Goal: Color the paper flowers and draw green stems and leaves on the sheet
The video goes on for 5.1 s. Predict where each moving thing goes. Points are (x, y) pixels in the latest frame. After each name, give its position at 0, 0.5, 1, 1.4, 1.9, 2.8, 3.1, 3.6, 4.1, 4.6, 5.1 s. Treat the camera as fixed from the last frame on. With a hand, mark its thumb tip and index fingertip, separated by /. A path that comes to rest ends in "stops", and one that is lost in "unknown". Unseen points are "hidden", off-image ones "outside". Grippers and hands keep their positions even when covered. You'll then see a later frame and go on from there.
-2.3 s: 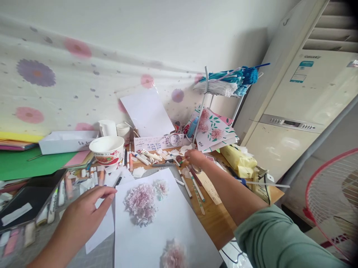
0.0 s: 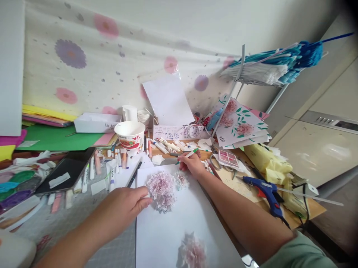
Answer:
white marker with green tip and end: (187, 156) (184, 159) (186, 159) (203, 165) (202, 187) (198, 203) (195, 202) (207, 218) (183, 166) (163, 163) (192, 157)
left hand: (149, 198)/(135, 208) (150, 198)/(135, 207) (150, 198)/(135, 206) (150, 201)/(135, 208) (150, 197)/(136, 206) (152, 196)/(140, 205) (151, 199)/(141, 202) (151, 198)/(142, 202) (151, 202)/(145, 199) (151, 202)/(144, 201) (149, 203)/(141, 202)
right hand: (179, 153)/(177, 154) (175, 161)/(179, 163) (177, 156)/(179, 159) (193, 166)/(197, 168) (194, 188)/(199, 188) (191, 207)/(192, 208) (188, 206)/(191, 207) (201, 224)/(205, 227) (176, 168)/(179, 169) (158, 165)/(160, 167) (187, 155)/(186, 157)

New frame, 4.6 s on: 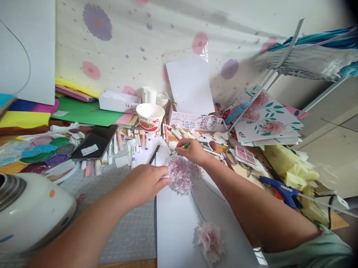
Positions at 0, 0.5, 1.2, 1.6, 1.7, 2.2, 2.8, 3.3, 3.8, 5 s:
white marker with green tip and end: (181, 148) (215, 147) (185, 146) (180, 145) (179, 144) (180, 143) (181, 143) (184, 144) (182, 145) (178, 145)
right hand: (177, 150)/(178, 152) (211, 144)/(207, 146) (180, 147)/(181, 147) (176, 147)/(178, 147) (174, 146)/(176, 145) (175, 145)/(177, 145) (175, 146)/(178, 146) (178, 148)/(180, 149) (178, 148)/(180, 149) (172, 146)/(175, 147)

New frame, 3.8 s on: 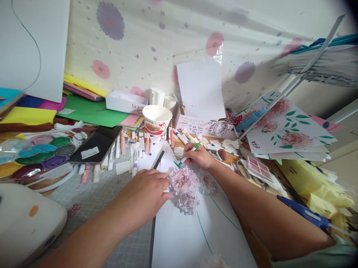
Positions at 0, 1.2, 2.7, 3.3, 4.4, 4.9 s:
white marker with green tip and end: (190, 153) (185, 152) (216, 157) (212, 158) (215, 160) (216, 162)
right hand: (185, 156)/(187, 157) (179, 154)/(182, 154) (207, 157)/(210, 158) (203, 159)/(206, 160) (207, 163)/(210, 164) (209, 162)/(212, 163)

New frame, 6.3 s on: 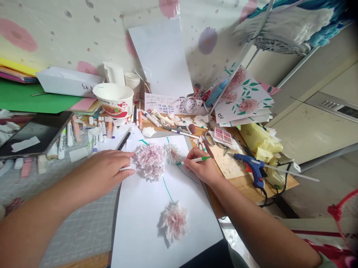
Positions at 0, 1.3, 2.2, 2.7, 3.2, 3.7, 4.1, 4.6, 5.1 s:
left hand: (132, 168)/(131, 170) (134, 170)/(123, 177) (133, 170)/(129, 173) (133, 169)/(131, 171) (132, 169)/(129, 171) (133, 169)/(129, 173) (132, 169)/(127, 174) (132, 169)/(129, 173) (132, 169)/(130, 170)

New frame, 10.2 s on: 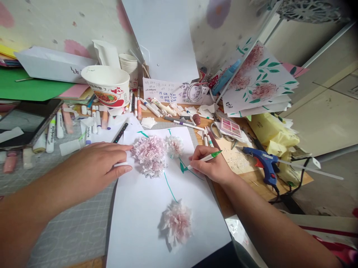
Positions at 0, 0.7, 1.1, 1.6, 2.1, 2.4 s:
white marker with green tip and end: (203, 159) (217, 147) (215, 168) (215, 169) (217, 170) (223, 171)
left hand: (128, 165)/(127, 166) (128, 159)/(124, 161) (174, 196)/(166, 189) (183, 194)/(175, 191) (181, 195)/(179, 189) (179, 198)/(176, 193)
right hand: (191, 164)/(197, 166) (208, 143)/(204, 147) (201, 165)/(208, 169) (202, 166)/(208, 172) (202, 168)/(208, 173) (205, 170)/(213, 176)

